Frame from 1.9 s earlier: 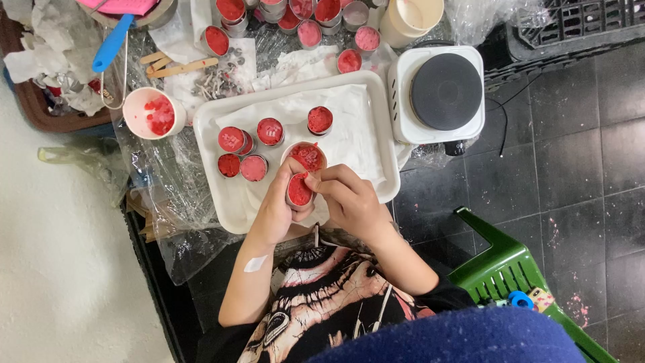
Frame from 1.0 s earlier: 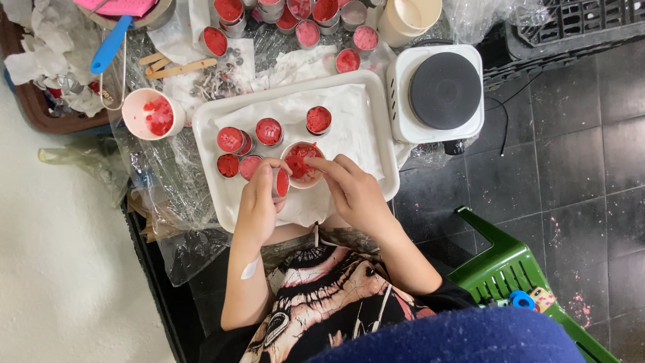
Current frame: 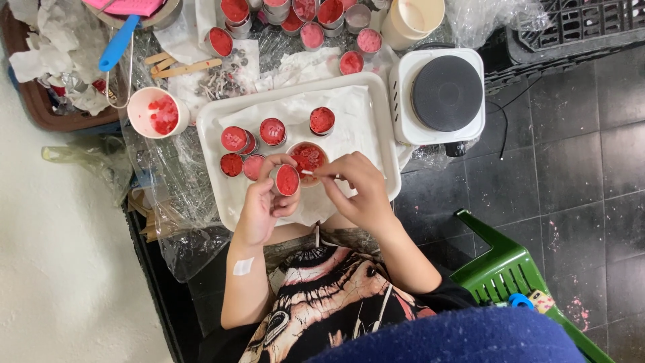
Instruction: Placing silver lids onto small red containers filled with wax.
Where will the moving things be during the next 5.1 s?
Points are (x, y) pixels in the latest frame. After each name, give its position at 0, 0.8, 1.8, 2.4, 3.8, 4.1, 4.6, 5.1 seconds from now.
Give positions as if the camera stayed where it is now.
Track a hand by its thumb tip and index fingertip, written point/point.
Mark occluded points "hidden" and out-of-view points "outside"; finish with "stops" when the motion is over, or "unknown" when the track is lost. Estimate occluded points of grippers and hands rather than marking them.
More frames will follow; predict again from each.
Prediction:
red wax tealight tin: (286, 180) (296, 183) (296, 186) (294, 187) (298, 176) (305, 172) (295, 174) (307, 178)
left hand: (271, 177)/(292, 168) (275, 176)/(297, 168) (273, 173)/(302, 176) (275, 169)/(305, 180) (310, 185)/(287, 161) (316, 183)/(290, 164) (311, 179)/(286, 158) (317, 182)/(299, 162)
right hand: (325, 177)/(320, 170) (322, 182)/(313, 175) (321, 184)/(314, 181) (316, 184)/(315, 179) (330, 177)/(325, 166) (314, 187)/(318, 161) (325, 175)/(321, 161) (333, 177)/(323, 168)

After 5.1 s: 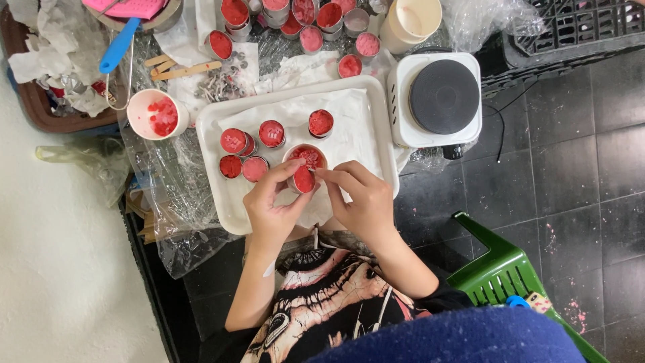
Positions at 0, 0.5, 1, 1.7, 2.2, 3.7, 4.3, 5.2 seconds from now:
thin scraping stick: (313, 171) hidden hidden (326, 176) (317, 183) (326, 171) (321, 171) (314, 172)
left hand: (313, 183)/(296, 164) (319, 193)/(302, 166) (315, 210)/(307, 175) (313, 192)/(299, 169) (303, 187)/(297, 176) (323, 186)/(303, 159) (307, 180)/(285, 156) (311, 182)/(288, 162)
right hand: (330, 179)/(319, 170) (328, 176)/(318, 170) (323, 182)/(315, 178) (329, 177)/(325, 171) (320, 184)/(316, 177) (331, 173)/(327, 170) (330, 175)/(313, 158) (321, 176)/(316, 168)

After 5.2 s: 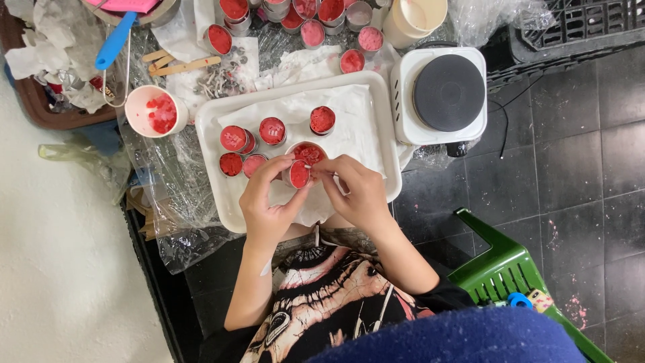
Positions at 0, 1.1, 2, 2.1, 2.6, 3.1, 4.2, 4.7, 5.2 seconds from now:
red wax tealight tin: (298, 173) (297, 167) (284, 166) (286, 166) (282, 171) (298, 180) (294, 190) (285, 190) (291, 181)
thin scraping stick: (314, 169) hidden (323, 172) (320, 172) (317, 170) (306, 171) (298, 178) (308, 173) (317, 167)
left hand: (311, 180)/(288, 159) (304, 176)/(287, 153) (290, 178)/(275, 148) (292, 178)/(277, 150) (276, 178)/(283, 155) (294, 188)/(298, 161) (272, 180)/(306, 186) (264, 179)/(296, 188) (288, 197)/(290, 165)
right hand: (322, 174)/(317, 165) (332, 173)/(317, 161) (327, 176)/(325, 165) (327, 179)/(327, 169) (328, 176)/(322, 165) (323, 181)/(313, 170) (313, 184)/(303, 176) (331, 181)/(313, 160) (319, 175)/(328, 169)

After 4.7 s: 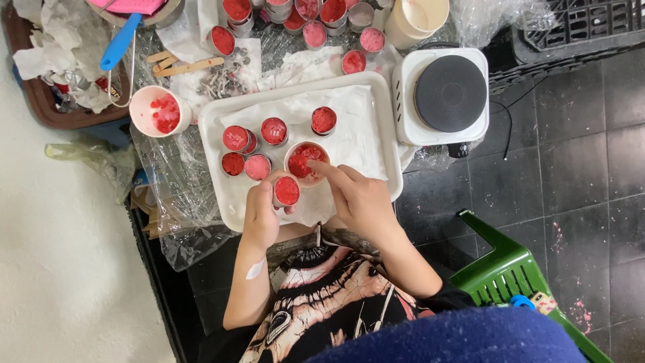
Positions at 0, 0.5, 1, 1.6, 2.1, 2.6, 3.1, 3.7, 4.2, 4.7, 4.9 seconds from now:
red wax tealight tin: (286, 191) (292, 184) (301, 185) (329, 158) (334, 157) (348, 145) (348, 146) (347, 141) stops
thin scraping stick: (309, 173) (318, 169) hidden hidden (335, 167) (353, 148) (364, 147) (340, 159) (333, 163) (326, 167) (325, 166)
left hand: (266, 180)/(297, 189) (289, 196)/(290, 166) (311, 196)/(292, 171) (266, 178)/(251, 167) (272, 181)/(253, 158) (276, 178)/(260, 154) (278, 181)/(265, 156) (311, 195)/(304, 192) (322, 190)/(318, 187) (325, 206)/(322, 202) (302, 179)/(293, 179)
right hand: (331, 182)/(313, 161) (319, 177)/(329, 170) (316, 189)/(313, 174) (331, 174)/(335, 164) (333, 175)/(340, 163) (347, 158)/(353, 150) (356, 152)/(360, 143) (333, 163)/(341, 154) (336, 163)/(342, 155) (320, 172)/(327, 164) (318, 177)/(328, 166)

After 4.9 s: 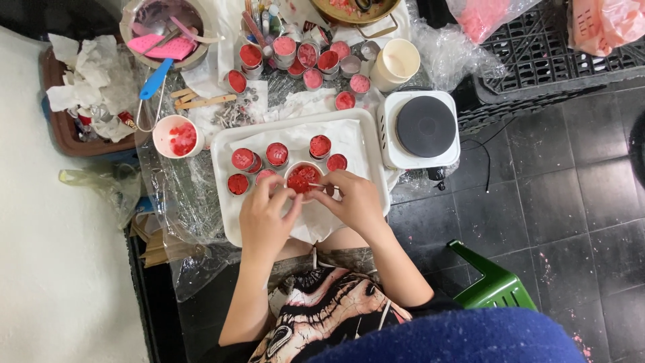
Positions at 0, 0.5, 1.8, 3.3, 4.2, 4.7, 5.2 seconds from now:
red wax tealight tin: (338, 162) (337, 169) (322, 172) (318, 176) stops
thin scraping stick: (317, 185) hidden (344, 179) hidden (357, 168) (327, 200) (317, 198)
pink wax tealight tin: (265, 178) (265, 178) (265, 178) hidden (280, 178) (300, 196) (289, 196)
mottled red-pink wax tealight tin: (307, 54) (307, 54) (307, 54) (311, 67) (345, 175) stops
left hand: (298, 197)/(290, 197) (292, 204)/(288, 194) (294, 209)/(285, 205) (299, 165)/(288, 148) (288, 192)/(266, 169) (303, 208)/(291, 187) (294, 208)/(287, 178)
right hand: (312, 194)/(320, 185) (330, 190)/(347, 174) (334, 181)/(341, 175) (320, 68)/(325, 67) (348, 170)/(350, 160) (310, 209)/(306, 181) (316, 201)/(316, 196)

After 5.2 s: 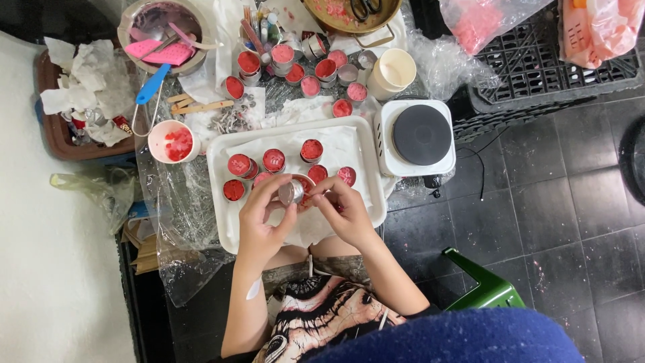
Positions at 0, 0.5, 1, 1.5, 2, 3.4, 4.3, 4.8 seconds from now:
thin scraping stick: (316, 196) (312, 203) (310, 207) hidden hidden hidden hidden hidden
left hand: (295, 205)/(287, 175) (300, 203)/(292, 171) (303, 205)/(291, 175) (284, 209)/(270, 164) (302, 206)/(279, 184) (296, 206)/(287, 192) (291, 210)/(284, 191) (278, 199)/(286, 185)
right hand: (316, 198)/(316, 194) (307, 203)/(309, 198) (308, 204)/(311, 200) (318, 193)/(312, 186) (314, 199)/(305, 186) (303, 208)/(301, 204) (318, 208)/(299, 193) (317, 203)/(314, 193)

